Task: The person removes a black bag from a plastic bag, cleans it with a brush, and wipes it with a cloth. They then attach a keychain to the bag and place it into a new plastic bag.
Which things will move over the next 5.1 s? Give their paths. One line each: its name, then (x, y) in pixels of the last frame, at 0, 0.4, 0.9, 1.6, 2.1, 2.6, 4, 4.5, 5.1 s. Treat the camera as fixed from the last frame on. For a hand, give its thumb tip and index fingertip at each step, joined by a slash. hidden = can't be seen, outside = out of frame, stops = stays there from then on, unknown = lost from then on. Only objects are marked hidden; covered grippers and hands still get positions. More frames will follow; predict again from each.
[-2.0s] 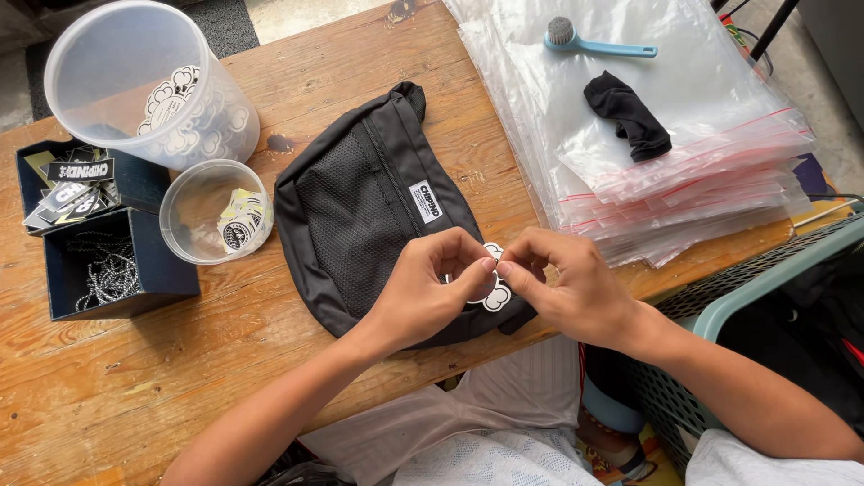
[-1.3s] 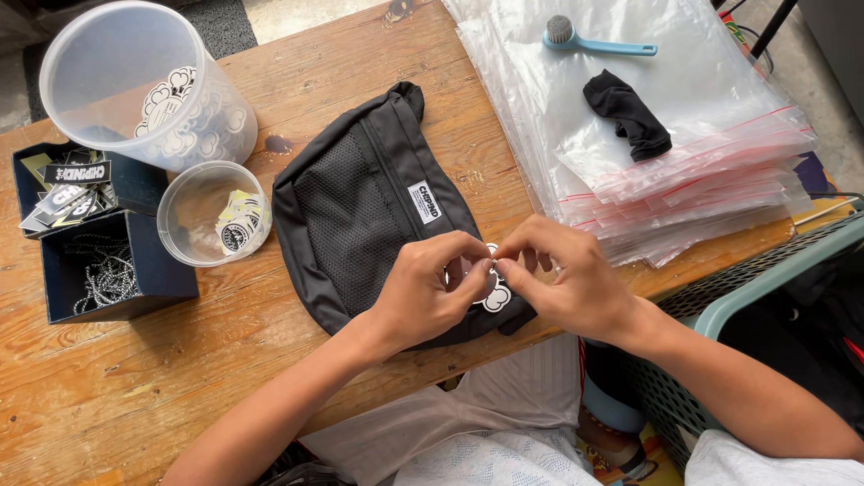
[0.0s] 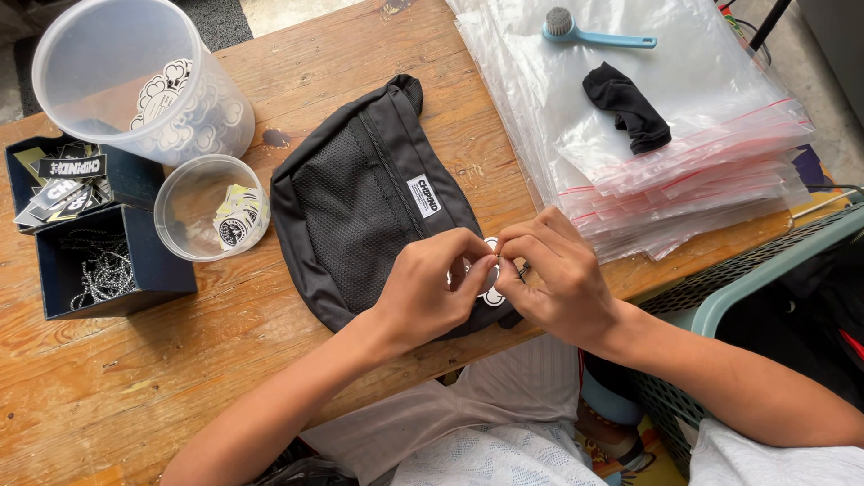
black zippered bag: (375, 209) (375, 209) (375, 209) (375, 209) (375, 209) (375, 209) (375, 209) (408, 236) outside
skull-shaped keychain tag: (481, 275) (480, 271) (481, 274) (481, 277) (485, 272) (486, 271) (434, 272) (398, 309) (751, 289)
left hand: (489, 261)/(492, 261) (486, 265)/(497, 263) (489, 257)/(490, 267) (497, 254)/(495, 262) (485, 251)/(491, 259) (492, 248)/(495, 253) (491, 368)/(475, 301) (395, 396)/(388, 391) (759, 303)/(762, 302)
right hand: (509, 253)/(505, 267) (501, 259)/(507, 269) (503, 250)/(500, 258) (510, 248)/(503, 259) (508, 246)/(506, 253) (506, 242)/(503, 249) (393, 174)/(414, 170) (445, 125)/(474, 116) outside

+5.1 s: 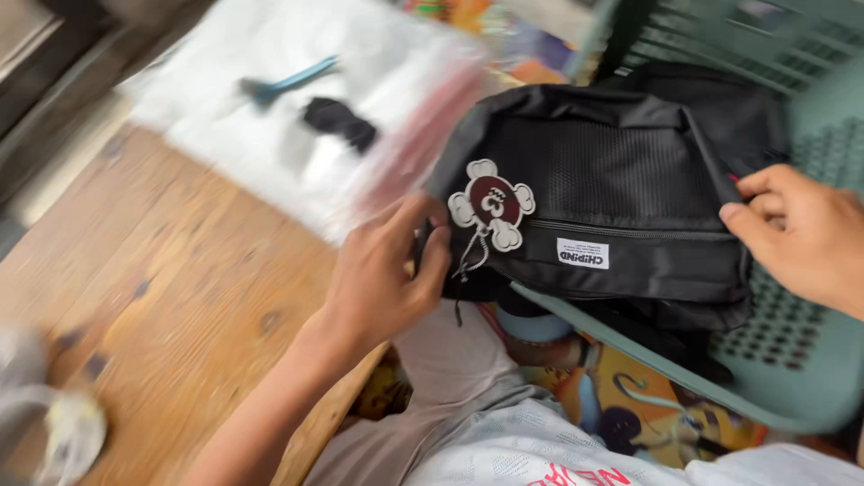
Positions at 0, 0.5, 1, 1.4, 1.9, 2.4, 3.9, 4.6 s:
black zippered bag: (594, 196) (647, 265) (543, 241) (543, 241) (543, 241) (543, 241) hidden hidden
skull-shaped keychain tag: (491, 204) (581, 264) (568, 266) (568, 266) (568, 266) (568, 266) hidden hidden
small black cloth: (339, 123) (339, 123) (339, 123) (349, 128) (340, 120) (375, 98) (195, 352) (263, 477)
clear zip plastic bag: hidden hidden hidden (354, 90) (323, 130) (238, 258) (132, 358) (132, 358)
light blue brush: (286, 84) (286, 84) (286, 84) (286, 84) (286, 115) (324, 81) (303, 98) (303, 98)
left hand: (440, 237)/(444, 233) (557, 248)/(579, 228) (325, 222)/(334, 181) (316, 196)/(333, 189) (281, 249)/(295, 239) (183, 391)/(186, 382) (174, 390)/(149, 358) (178, 403)/(148, 359)
right hand: (730, 209)/(745, 198) (709, 304)/(736, 313) (384, 138)/(397, 114) (332, 107)/(333, 102) (304, 121)/(314, 109) (326, 85)/(342, 50) (209, 356)/(161, 349) (274, 463)/(259, 481)

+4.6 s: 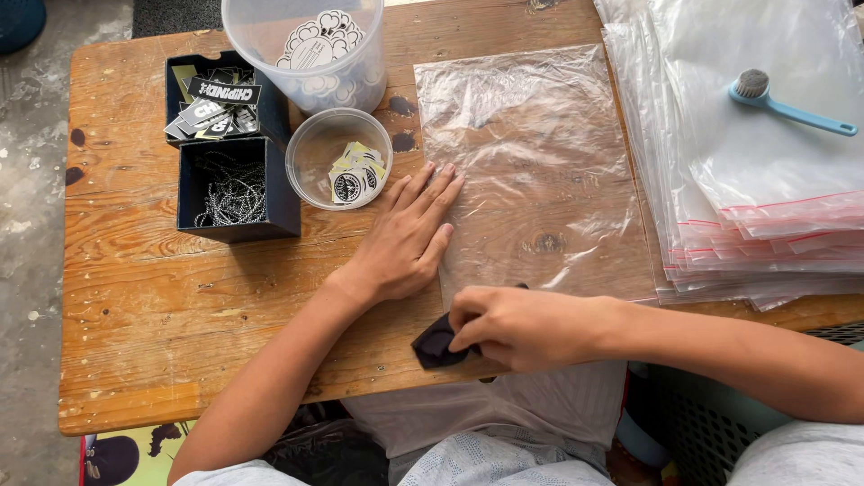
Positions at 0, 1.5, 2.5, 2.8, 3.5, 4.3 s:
small black cloth: (445, 342) (468, 246) (491, 229) (573, 126) (608, 202) (605, 309)
left hand: (449, 231)/(464, 180) (474, 311)/(444, 193) (470, 316)/(454, 196) (473, 318)/(457, 199) (477, 309)/(466, 201) (477, 296)/(499, 248)
right hand: (481, 347)/(460, 348) (476, 277)/(463, 246) (476, 317)/(459, 251) (520, 217)/(545, 146) (551, 280)/(592, 204) (604, 336)/(593, 327)

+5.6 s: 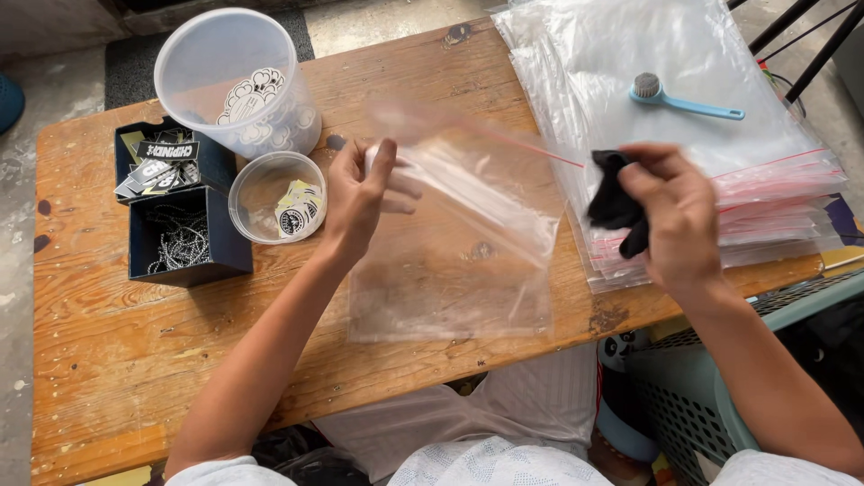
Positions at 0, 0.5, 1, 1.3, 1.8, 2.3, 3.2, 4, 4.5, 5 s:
small black cloth: (617, 203) (571, 237) (516, 290) (403, 248) (375, 347) (401, 287) (393, 291) (408, 167) (409, 297) (407, 187)
clear zip plastic bag: (456, 229) (460, 204) (436, 222) stops
left hand: (392, 138)/(390, 158) (363, 125)/(387, 148) (395, 245)/(403, 208) (362, 250)/(379, 217) (355, 259)/(368, 218) (401, 339)/(360, 223) (398, 350)/(367, 235) (396, 319)/(383, 264) (376, 318)/(387, 256) (386, 314)/(394, 263)
right hand: (627, 166)/(622, 149) (545, 241)/(543, 212) (508, 294)/(487, 280) (418, 291)/(395, 249) (407, 425)/(371, 383) (416, 347)/(393, 280) (419, 372)/(389, 299) (427, 190)/(411, 162) (431, 300)/(415, 296) (408, 191)/(397, 185)

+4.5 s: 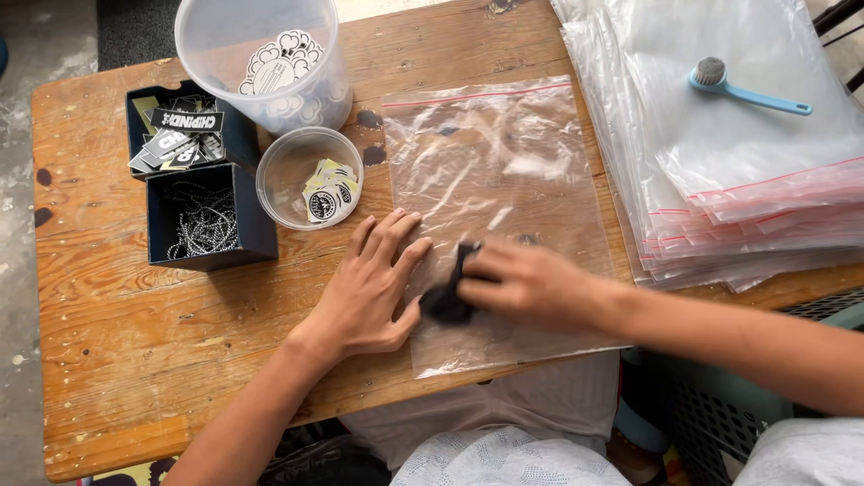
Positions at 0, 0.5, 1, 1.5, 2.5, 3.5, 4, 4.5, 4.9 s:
small black cloth: (452, 289) (458, 171) (550, 122) (527, 169) (564, 298) (413, 399) (430, 244) (415, 109) (429, 114)
left hand: (414, 308)/(429, 243) (427, 306)/(438, 252) (430, 306)/(439, 255) (434, 310)/(435, 251) (449, 349)/(453, 270) (413, 278)/(445, 260) (409, 287)/(410, 223) (417, 292)/(410, 218) (414, 299)/(428, 271)
right hand: (476, 293)/(458, 288) (461, 175)/(447, 168) (563, 115)/(562, 101) (540, 205)/(536, 187) (591, 339)/(579, 322) (450, 429)/(431, 423) (426, 249)/(422, 242) (409, 108)/(408, 107) (420, 128)/(434, 131)

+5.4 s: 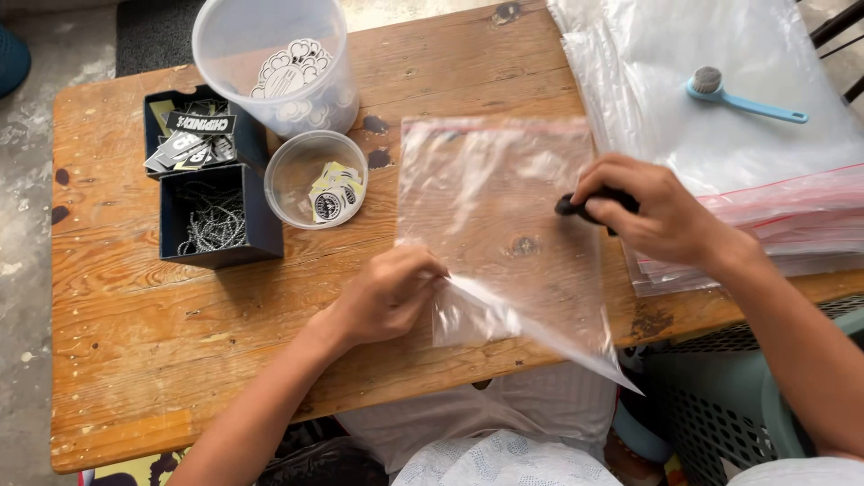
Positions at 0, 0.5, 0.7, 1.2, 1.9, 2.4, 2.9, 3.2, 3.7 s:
small black cloth: (597, 205) (639, 248) (634, 236) (636, 220) (720, 144) stops
clear zip plastic bag: (506, 236) (501, 158) (495, 166) (512, 180) (528, 169) (509, 175) (498, 162) (493, 169) (553, 184)
left hand: (441, 282)/(440, 280) (382, 102)/(396, 117) (369, 89)/(381, 101) (484, 308)/(477, 283) (486, 290)/(479, 289) (506, 309)/(475, 274) (413, 281)/(433, 239) (468, 306)/(438, 271) (653, 360)/(643, 327)
right hand: (591, 203)/(576, 203) (666, 231)/(633, 239) (626, 202)/(634, 224) (606, 193)/(617, 200) (638, 176)/(662, 158) (549, 245)/(555, 250) (615, 227)/(611, 201) (581, 278)/(582, 232) (810, 373)/(821, 318)

